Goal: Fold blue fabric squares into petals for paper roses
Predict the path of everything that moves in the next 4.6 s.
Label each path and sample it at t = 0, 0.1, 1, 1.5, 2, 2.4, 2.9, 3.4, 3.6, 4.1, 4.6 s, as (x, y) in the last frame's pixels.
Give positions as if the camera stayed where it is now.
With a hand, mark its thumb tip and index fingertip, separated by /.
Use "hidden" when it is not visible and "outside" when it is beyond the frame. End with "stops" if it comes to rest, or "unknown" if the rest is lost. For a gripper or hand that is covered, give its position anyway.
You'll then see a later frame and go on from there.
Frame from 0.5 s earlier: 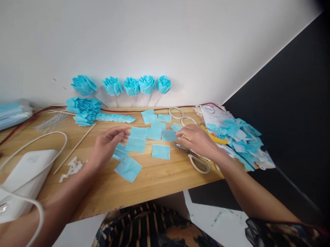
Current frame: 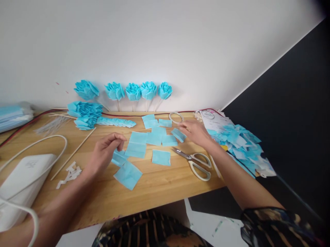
blue and white fabric square: (165, 123) (165, 123) (142, 136) (132, 142) (126, 137) (130, 140) (131, 140) (136, 139) (131, 140) stops
left hand: (121, 140)/(125, 142) (122, 140)/(125, 142) (131, 146)/(142, 151) (120, 131)/(137, 139) (124, 136)/(125, 129) (127, 138)/(129, 131) (132, 145)/(130, 130) (135, 145)/(138, 143) (132, 143)/(135, 146) (132, 143)/(131, 152) (136, 146)/(133, 156)
right hand: (180, 128)/(177, 129) (178, 126)/(174, 126) (148, 134)/(146, 130) (144, 143)/(130, 137) (144, 145)/(135, 137) (139, 144)/(140, 142) (138, 144)/(139, 128) (140, 143)/(140, 127) (143, 141)/(141, 127) (138, 147)/(134, 149) (138, 145)/(138, 145)

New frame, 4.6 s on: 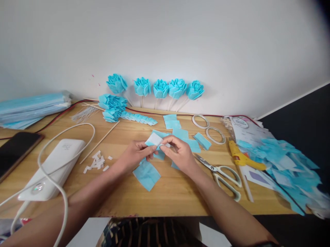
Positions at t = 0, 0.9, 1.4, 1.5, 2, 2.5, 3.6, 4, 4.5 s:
blue and white fabric square: (156, 141) (161, 143) (160, 150) (159, 152) (158, 152) (156, 149) (153, 140) stops
left hand: (160, 147)/(154, 156) (159, 145)/(155, 150) (160, 150)/(154, 160) (160, 149)/(154, 159) (159, 146)/(153, 158) (156, 144)/(151, 155) (153, 138)/(149, 147) stops
right hand: (161, 146)/(161, 146) (160, 147)/(159, 132) (162, 145)/(163, 144) (163, 146)/(163, 146) (166, 147)/(160, 148) (160, 147)/(157, 135) (163, 147)/(154, 142) (156, 148)/(154, 150) (164, 143)/(162, 133)

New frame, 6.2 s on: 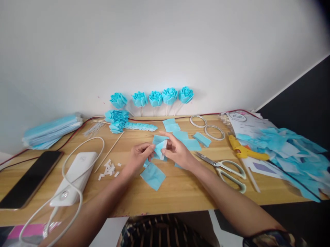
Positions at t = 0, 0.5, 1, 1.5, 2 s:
left hand: (157, 145)/(154, 156) (159, 148)/(156, 157) (158, 147)/(156, 156) (160, 147)/(155, 159) (162, 139)/(159, 153)
right hand: (162, 151)/(158, 133) (162, 152)/(158, 132) (162, 151)/(159, 132) (163, 151)/(160, 131) (165, 147)/(164, 127)

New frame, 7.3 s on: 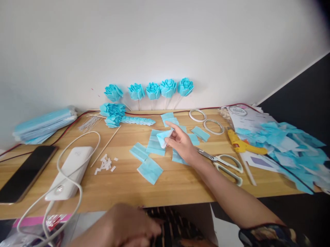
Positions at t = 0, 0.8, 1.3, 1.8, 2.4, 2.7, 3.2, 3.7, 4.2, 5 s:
blue and white fabric square: (163, 139) (161, 142) (129, 120) (136, 122) (157, 140) (157, 137) (158, 138) (159, 138) stops
left hand: (147, 231)/(148, 222) (161, 141)/(155, 148) (131, 121)/(128, 129) (135, 120)/(132, 130) (158, 139)/(152, 149) (157, 138)/(152, 148) (159, 139)/(154, 149) (160, 140)/(154, 150) (162, 144)/(157, 149) (162, 144)/(158, 148)
right hand: (166, 139)/(164, 123) (163, 143)/(160, 126) (167, 141)/(163, 124) (165, 141)/(161, 127) (163, 145)/(158, 149) (162, 144)/(159, 147) (161, 143)/(162, 138) (162, 144)/(161, 128) stops

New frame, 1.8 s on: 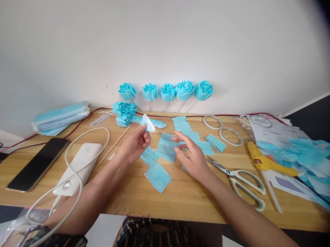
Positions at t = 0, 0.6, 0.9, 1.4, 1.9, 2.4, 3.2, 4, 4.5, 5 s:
blue and white fabric square: (147, 123) (169, 146) (168, 142) (169, 143) (170, 144) (171, 145) (171, 146) (172, 152) stops
left hand: (147, 122)/(142, 132) (169, 145)/(162, 154) (169, 144)/(162, 154) (171, 145)/(164, 155) (172, 146)/(164, 156) (174, 151)/(167, 155) (174, 151)/(168, 155) (176, 155)/(169, 159) (174, 152)/(168, 157) (174, 150)/(167, 156)
right hand: (177, 148)/(173, 132) (175, 152)/(169, 156) (174, 151)/(170, 153) (173, 150)/(174, 144) (174, 151)/(173, 133) (175, 151)/(173, 132) (175, 151)/(172, 133) (175, 149)/(174, 150) (179, 149)/(170, 148) (181, 149)/(168, 146)

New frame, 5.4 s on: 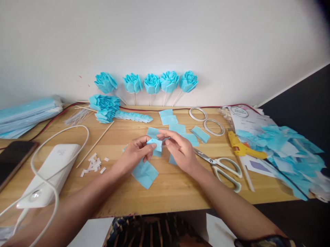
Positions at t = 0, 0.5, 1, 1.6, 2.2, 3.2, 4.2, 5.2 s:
blue and white fabric square: (155, 144) (156, 145) (155, 144) (156, 144) (154, 141) (154, 143) (150, 139) (153, 144)
left hand: (157, 144)/(151, 150) (158, 147)/(152, 152) (157, 145)/(153, 150) (159, 147)/(152, 153) (155, 142)/(150, 150) (157, 145)/(152, 150) (152, 140)/(145, 148) (155, 144)/(148, 152)
right hand: (167, 140)/(157, 132) (161, 142)/(156, 134) (162, 141)/(156, 133) (162, 142)/(157, 134) (159, 145)/(155, 132) (161, 145)/(155, 133) (215, 155)/(209, 150) (209, 153)/(206, 154)

